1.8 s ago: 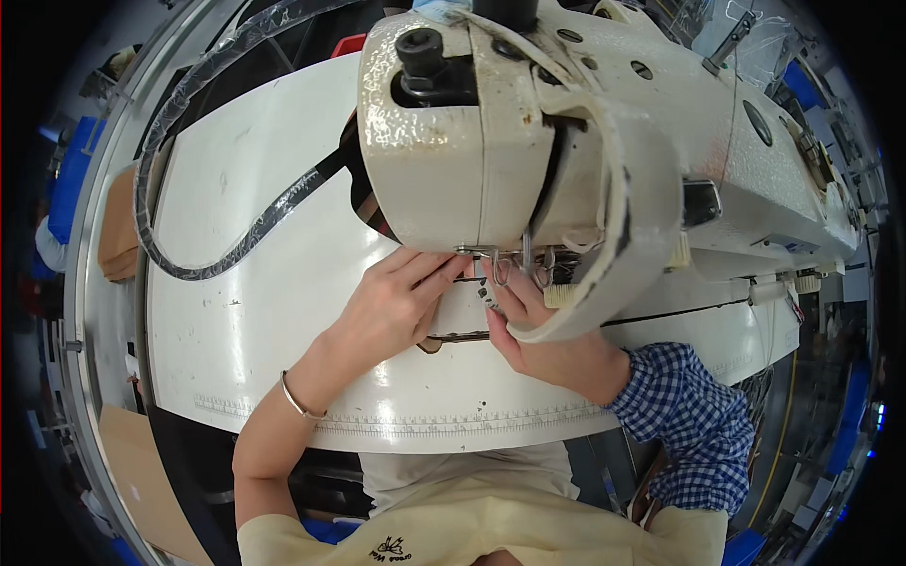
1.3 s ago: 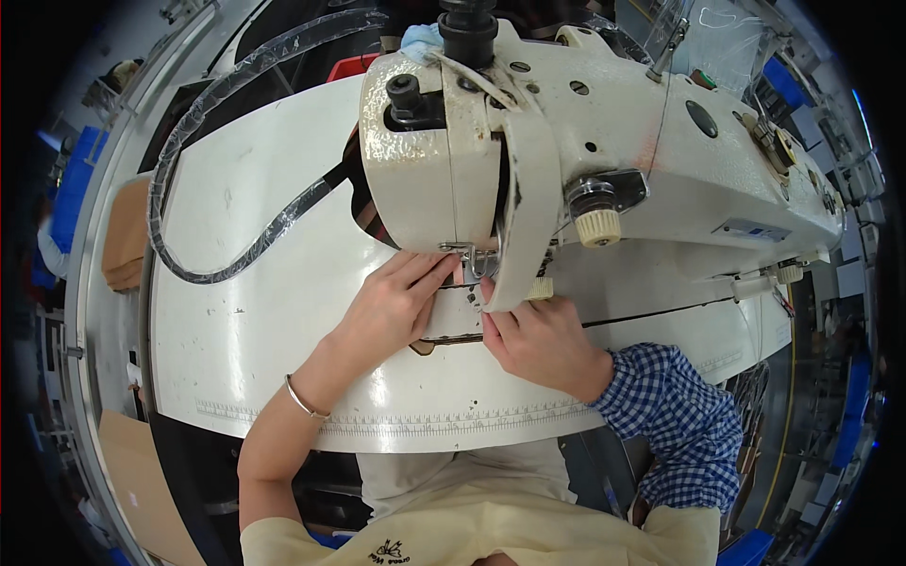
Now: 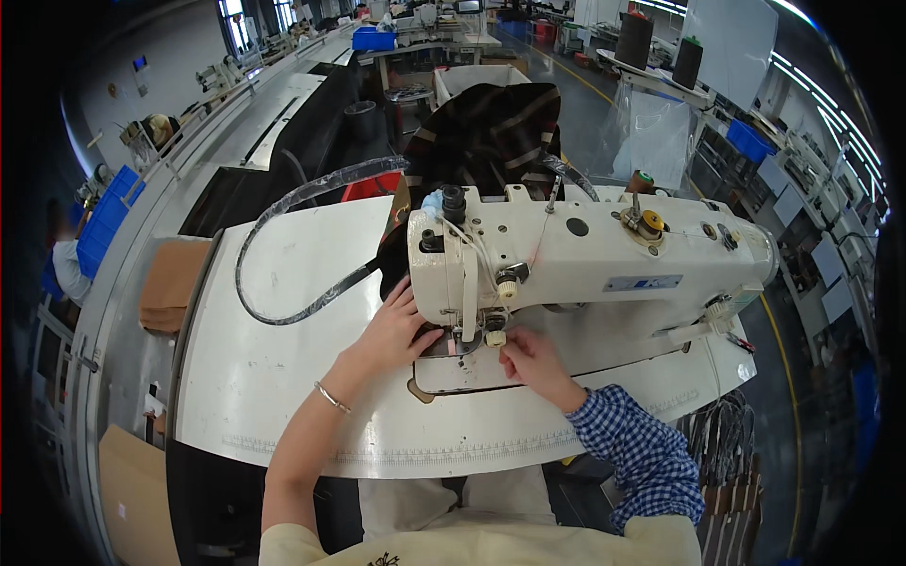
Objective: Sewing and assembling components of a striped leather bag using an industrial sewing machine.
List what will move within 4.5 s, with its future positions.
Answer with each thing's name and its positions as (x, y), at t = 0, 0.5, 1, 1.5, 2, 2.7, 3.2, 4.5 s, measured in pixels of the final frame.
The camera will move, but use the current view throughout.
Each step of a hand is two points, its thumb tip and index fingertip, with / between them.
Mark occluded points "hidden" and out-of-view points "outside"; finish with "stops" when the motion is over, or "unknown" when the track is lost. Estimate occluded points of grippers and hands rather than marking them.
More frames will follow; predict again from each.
brown striped bag with handles: (474, 149) (450, 142) (324, 146) (193, 291) (234, 359) (297, 381) (301, 383) (278, 445)
left hand: (432, 330)/(442, 314) (415, 275)/(418, 253) (259, 199)/(255, 205) (86, 95)/(107, 98) (101, 226)/(83, 198) (251, 408)/(240, 377) (203, 391)/(197, 380) (155, 439)/(118, 392)
right hand: (500, 347)/(494, 347) (548, 313)/(538, 309) (506, 388)/(491, 369) (361, 452)/(362, 352) (364, 361)/(355, 348) (406, 395)/(389, 359) (422, 441)/(410, 415) (473, 413)/(464, 399)

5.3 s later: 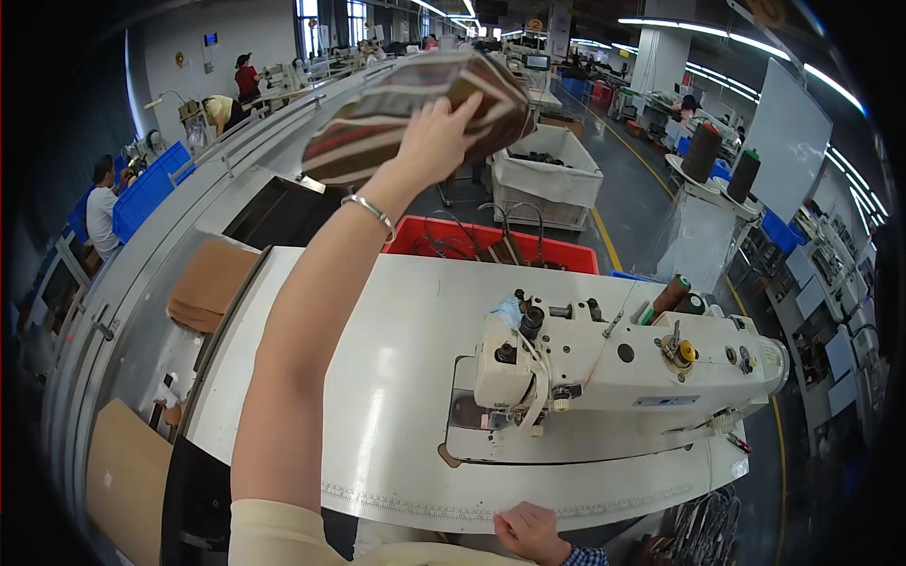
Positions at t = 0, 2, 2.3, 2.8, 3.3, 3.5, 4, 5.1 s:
left hand: (460, 136)/(468, 96) (473, 504)/(521, 494) (473, 502)/(521, 490) (474, 505)/(520, 492) (472, 503)/(522, 494) (471, 502)/(522, 492) (476, 506)/(524, 495) (478, 506)/(520, 493)
right hand: (494, 529)/(493, 505) outside outside outside outside outside outside unknown

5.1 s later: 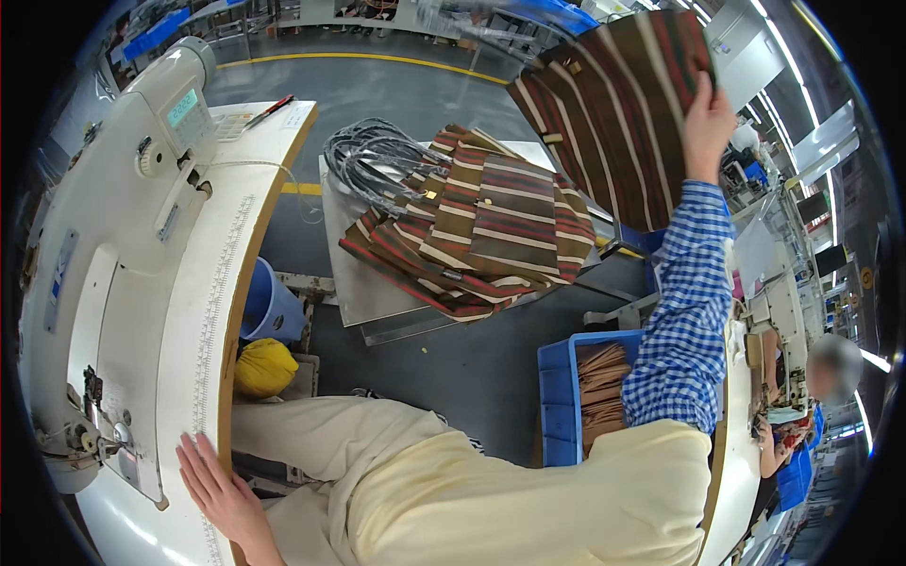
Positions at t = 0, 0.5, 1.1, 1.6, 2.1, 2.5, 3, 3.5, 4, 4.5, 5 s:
brown striped bag with handles: (616, 116) (571, 164) (616, 137) (565, 161) (503, 200) (521, 166) (222, 516) hidden outside hidden hidden
right hand: (697, 75)/(694, 83) (705, 80)/(697, 85) (748, 52)/(746, 41) (664, 9)/(674, 8) (475, 250)/(488, 236) (570, 155)/(536, 152) (345, 531)/(210, 452) (236, 536)/(187, 541) outside outside outside

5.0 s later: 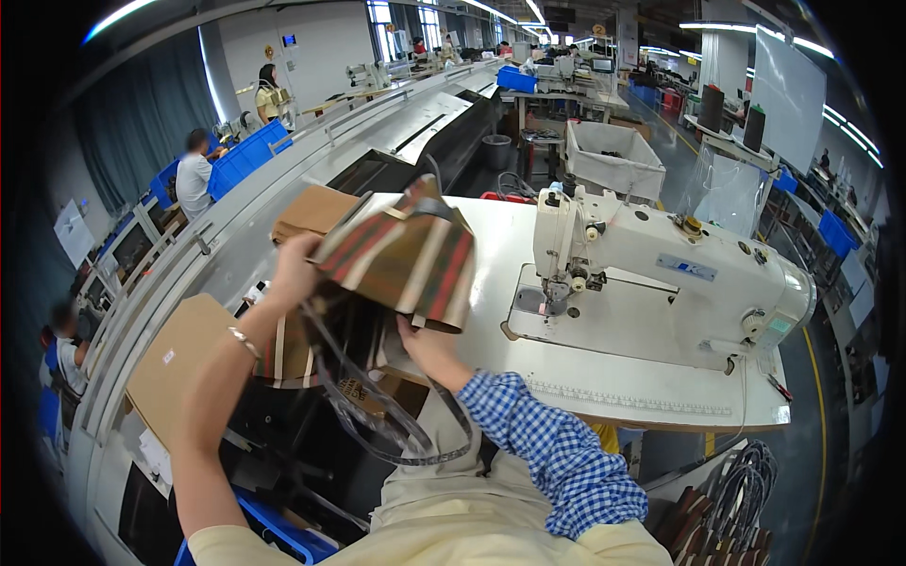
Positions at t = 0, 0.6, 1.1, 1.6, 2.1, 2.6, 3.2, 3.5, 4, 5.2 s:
brown striped bag with handles: (375, 283) (256, 425) (440, 460) (485, 407) (499, 397) (506, 382) (494, 396) (510, 398) (504, 403) (514, 411)
left hand: (307, 266)/(312, 244) (92, 312)/(89, 314) (299, 292)/(290, 289) (414, 313)/(391, 299) (392, 292)/(385, 296) (396, 256)/(387, 196) (305, 229)/(315, 247) (450, 255)/(453, 247) (495, 498)/(518, 456) (444, 346)/(474, 351)
right hand: (400, 316)/(407, 304) (430, 418)/(417, 407) (608, 400)/(608, 392) (615, 348)/(618, 345) (630, 375)/(631, 369) (629, 348)/(631, 338) (614, 340)/(618, 334) (599, 334)/(610, 334) (566, 336)/(589, 342) (614, 405)/(581, 388)

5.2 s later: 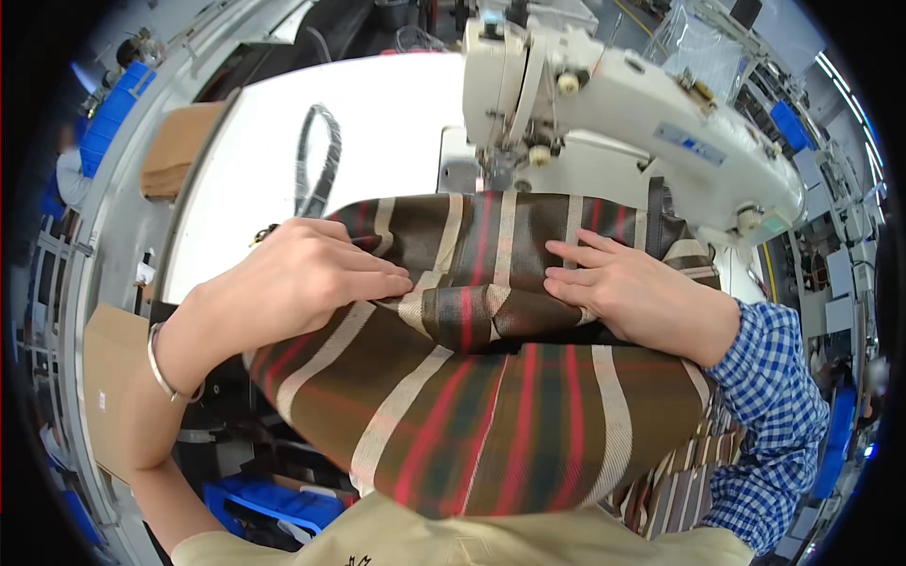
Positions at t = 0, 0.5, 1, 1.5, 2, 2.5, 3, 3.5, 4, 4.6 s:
brown striped bag with handles: (474, 354) (467, 299) (455, 314) (453, 329) (444, 311) (468, 313) (476, 322) (481, 317) (470, 318) (472, 313)
left hand: (354, 287)/(398, 283) (390, 293)/(439, 270) (361, 301)/(386, 243) (387, 239)/(363, 192) (387, 203)/(351, 175) (446, 333)/(474, 263) (449, 322)/(490, 273) (470, 337)/(511, 284) (459, 314)/(498, 282) (413, 160)/(425, 150)
right hand: (598, 315)/(554, 295) (507, 316)/(468, 249) (537, 336)/(480, 303) (539, 335)/(478, 305) (524, 339)/(471, 310) (541, 350)/(487, 303) (579, 267)/(570, 213) (555, 218)/(569, 213) (512, 268)/(506, 247) (518, 271)/(507, 245)

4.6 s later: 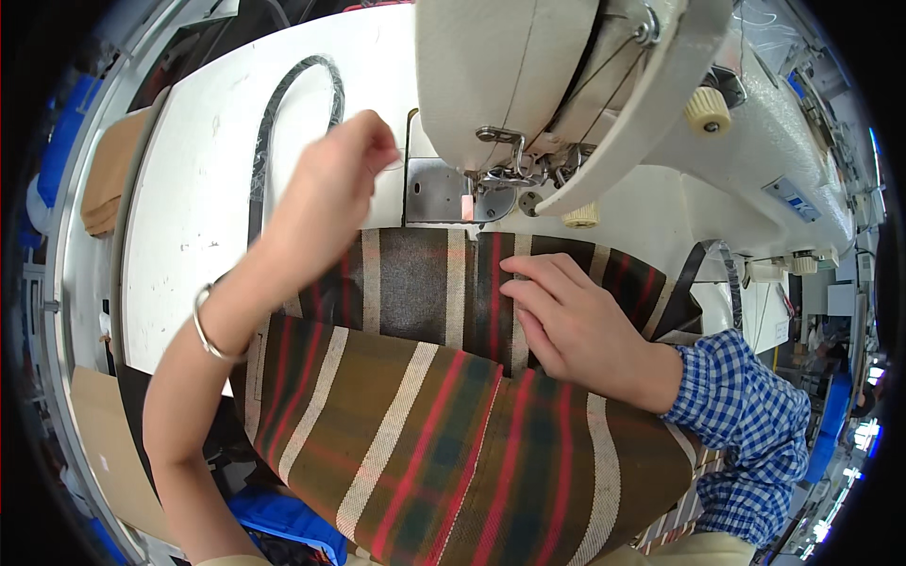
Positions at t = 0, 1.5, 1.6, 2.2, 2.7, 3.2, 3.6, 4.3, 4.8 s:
brown striped bag with handles: (467, 389) (469, 407) (470, 406) (473, 409) (473, 398) (477, 385) (474, 390) (468, 386) (471, 372)
left hand: (369, 172)/(386, 155) (463, 299)/(456, 288) (463, 300)/(451, 290) (488, 294)/(468, 266) (479, 293)/(470, 278) (467, 296)/(491, 243) (457, 314)/(495, 258) (450, 310)/(476, 252) (440, 295)/(470, 233)
right hand: (526, 325)/(512, 294) (482, 286)/(495, 271) (485, 285)/(494, 272) (487, 276)/(491, 278) (482, 249)/(490, 251) (489, 249)/(502, 235) (490, 243)/(500, 247) (557, 281)/(525, 260) (555, 262)/(544, 261)

